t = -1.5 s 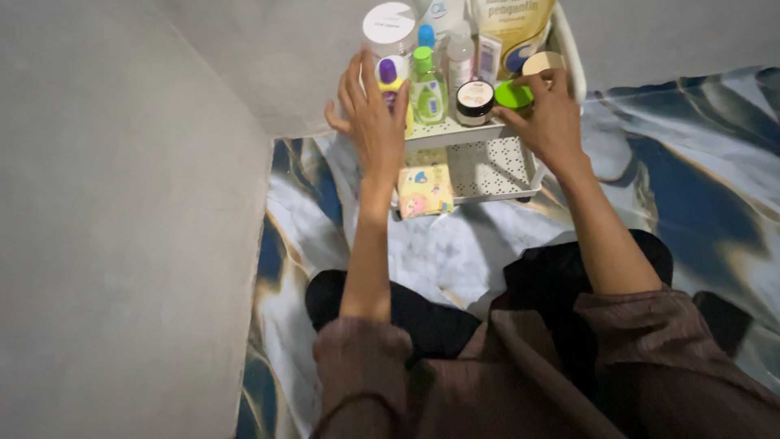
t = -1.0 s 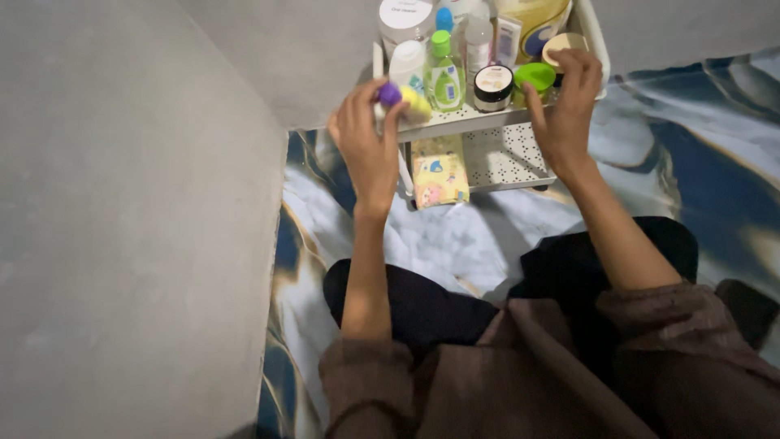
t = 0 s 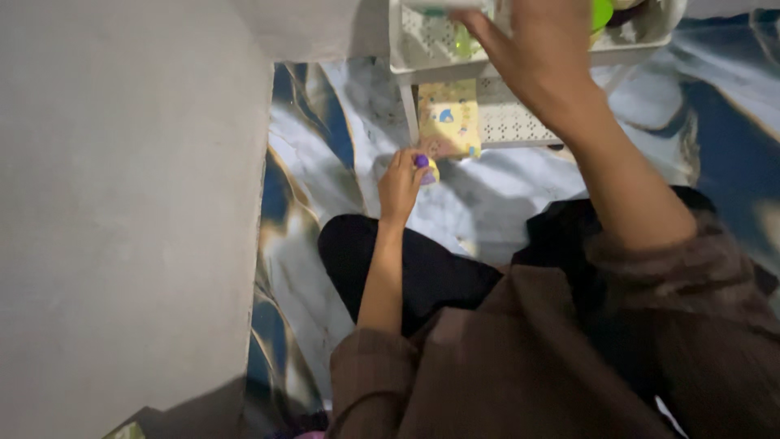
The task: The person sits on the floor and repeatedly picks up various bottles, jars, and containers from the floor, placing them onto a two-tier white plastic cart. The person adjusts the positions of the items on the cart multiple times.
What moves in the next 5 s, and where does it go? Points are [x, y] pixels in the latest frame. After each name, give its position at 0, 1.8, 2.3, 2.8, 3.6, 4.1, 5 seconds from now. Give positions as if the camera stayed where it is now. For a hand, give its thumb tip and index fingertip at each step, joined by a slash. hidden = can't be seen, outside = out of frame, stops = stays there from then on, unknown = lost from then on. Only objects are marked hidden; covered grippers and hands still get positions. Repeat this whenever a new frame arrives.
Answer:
green bottle with green cap: [462, 40] [459, 16] [457, 108] [468, 189] [460, 179] stops
clear bottle with blue cap: hidden hidden hidden outside [456, 160] stops
small pink bottle with clear cap: outside outside outside outside outside [520, 55] [510, 150]
left hand: [428, 168]/[420, 156] [453, 77]/[430, 40] [474, 127]/[458, 94] [468, 197]/[470, 177] [461, 195]/[454, 171] [472, 201]/[449, 172] [457, 142]/[435, 121]

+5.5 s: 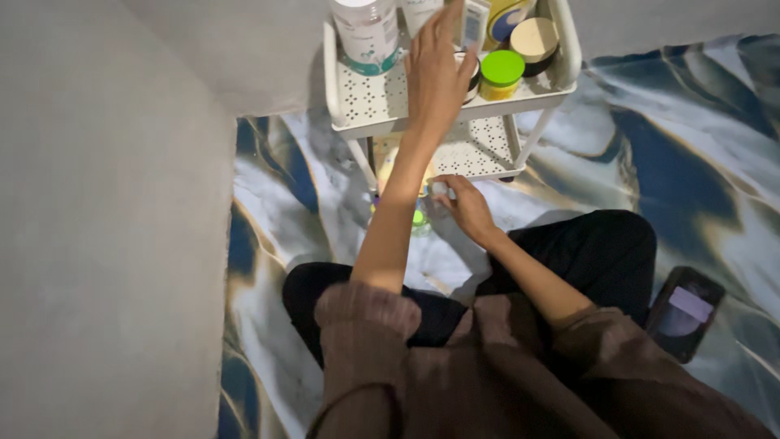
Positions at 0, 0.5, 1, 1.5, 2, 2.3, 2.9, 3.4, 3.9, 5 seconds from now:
small white tube: [472, 24] [488, 100] [500, 161] [462, 184] [462, 191] stops
black jar with white label lid: [468, 77] [468, 77] [468, 77] [458, 63] [448, 117] [472, 235] [462, 230] stops
yellow jar with green lid: [501, 74] [501, 74] [501, 74] [501, 74] [501, 74] [501, 74] [502, 74] [490, 210] stops
dark jar with beige lid: [534, 45] [534, 45] [534, 45] [534, 45] [534, 45] [534, 45] [534, 45] [534, 45] [534, 45] [503, 60]
left hand: [473, 49]/[456, 5] [476, 21]/[475, 4] [505, 148]/[492, 116] [474, 81]/[423, 21] [468, 140]/[416, 95] [479, 251]/[466, 213] [466, 246]/[458, 216] [463, 243]/[453, 216] [471, 246]/[461, 216] [390, 32]/outside
right hand: [438, 198]/[438, 180] [469, 188]/[469, 166] [491, 172]/[499, 163] [465, 187]/[465, 178] [479, 199]/[484, 185] [502, 90]/[532, 63] [489, 94]/[526, 48] [484, 225]/[494, 194] [513, 108]/[533, 78] [487, 87]/[501, 43]

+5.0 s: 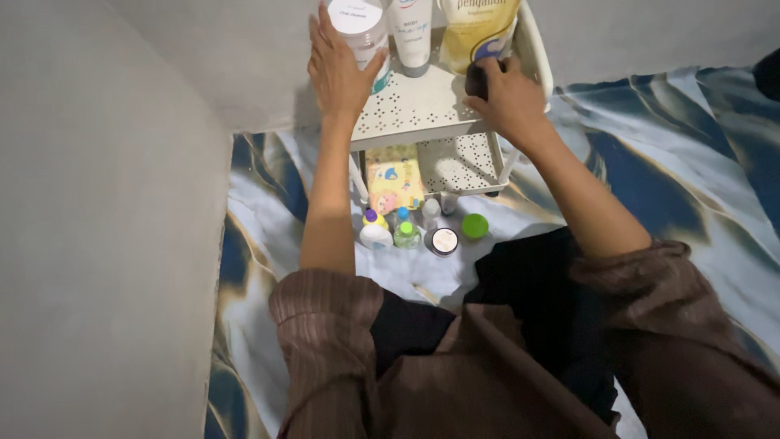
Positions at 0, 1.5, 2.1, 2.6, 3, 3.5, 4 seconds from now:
dark jar with beige lid: [485, 78] [500, 206] stops
large white and teal canister: [362, 43] [435, 255] stops
large white lotion tube: [412, 33] [412, 33] [422, 43] [429, 51] [494, 238] [485, 234] [488, 229]
yellow refill pouch: [479, 32] [479, 32] [479, 32] [479, 32] [479, 32] [486, 7] [569, 54]
left hand: [383, 51]/[321, 2] [444, 279]/[415, 234] [446, 284]/[420, 233] [431, 252]/[403, 219] [464, 116]/[434, 76] [496, 49]/[443, 14] [532, 95]/[489, 56]
right hand: [471, 102]/[483, 63] [488, 214]/[514, 192] unknown

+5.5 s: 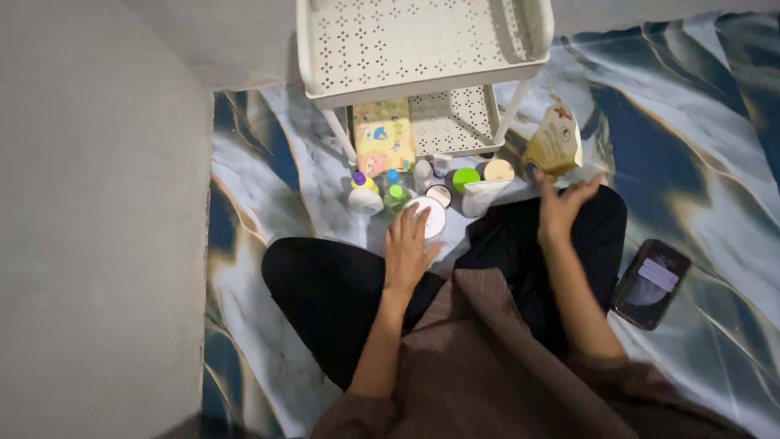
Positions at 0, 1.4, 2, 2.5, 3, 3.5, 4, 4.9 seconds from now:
large white and teal canister: [425, 218] [438, 124] outside outside stops
large white lotion tube: [481, 198] [481, 198] [481, 198] [481, 198] [471, 198] [451, 196] [456, 38] outside
left hand: [444, 243]/[424, 207] [395, 226]/[378, 210] [397, 220]/[383, 203] [397, 221]/[383, 205] [452, 227]/[437, 200] [462, 218]/[443, 194] [422, 181]/[382, 144] [408, 200]/[396, 179]
right hand: [538, 178]/[597, 173] [431, 184]/[474, 115] [340, 6]/outside [371, 48]/outside [480, 193]/[469, 183] [466, 204]/[474, 159] [437, 101]/[457, 41] [505, 24]/outside

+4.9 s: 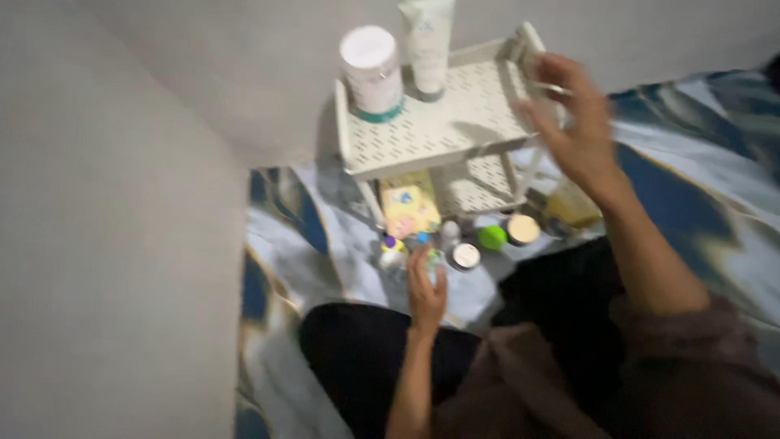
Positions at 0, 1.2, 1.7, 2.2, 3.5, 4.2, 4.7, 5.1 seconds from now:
white baby lotion bottle: [391, 261] [391, 261] [391, 261] [391, 261] hidden [392, 260] [389, 252] [392, 122]
green bottle with green cap: [433, 259] [433, 259] hidden hidden [419, 190] [366, 128] [362, 121] [362, 121]
yellow refill pouch: [570, 205] [610, 33] [499, 29] [479, 84] stops
left hand: [443, 267]/[429, 247] [532, 136]/[513, 80] [493, 130]/[463, 73] [477, 150]/[479, 125] [404, 234]/[384, 210] [398, 270]/[381, 251] [390, 258]/[375, 241] [378, 210]/[352, 182]
right hand: [526, 113]/[542, 71] outside outside [533, 54]/[552, 35] [430, 192]/[430, 166] [374, 132]/[386, 101] [417, 248]/[411, 212] [396, 145]/[405, 120]

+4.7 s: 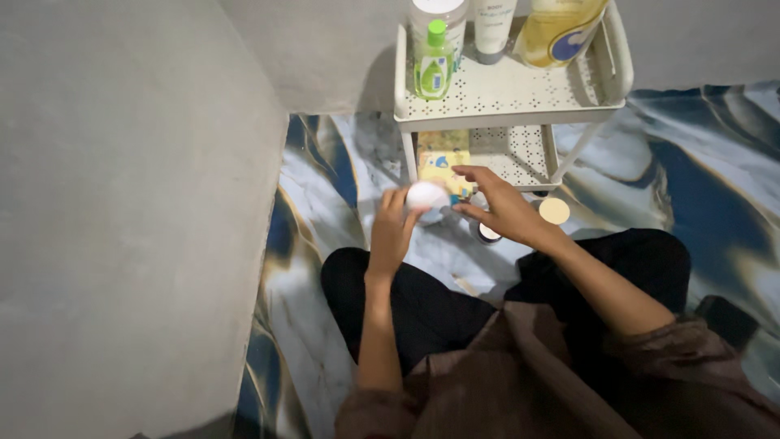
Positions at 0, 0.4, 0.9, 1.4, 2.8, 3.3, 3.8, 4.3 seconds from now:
yellow bottle with purple cap: [424, 198] [424, 198] [421, 198] [451, 157] [485, 31] stops
white baby lotion bottle: [428, 201] [459, 61] [426, 67] [437, 73] stops
clear bottle with blue cap: [453, 204] [453, 204] [453, 204] [453, 204] [487, 110] [481, 54] [485, 60] [485, 60]
small pink bottle with clear cap: [483, 197] [483, 197] [483, 197] [483, 197] [483, 197] [483, 197] [486, 201] [510, 170]
left hand: [427, 208]/[414, 189] [424, 156]/[403, 123] [420, 204]/[415, 186] [445, 168]/[437, 141] [474, 125]/[469, 83] [493, 130]/[482, 89] [484, 205]/[484, 188] [510, 172]/[505, 149]
right hand: [457, 202]/[457, 164] [456, 90]/[470, 63] [430, 92]/[446, 61] [461, 181]/[466, 145] [486, 134]/[491, 98] [484, 83]/[492, 56] [506, 111]/[526, 75] [504, 201]/[521, 160]

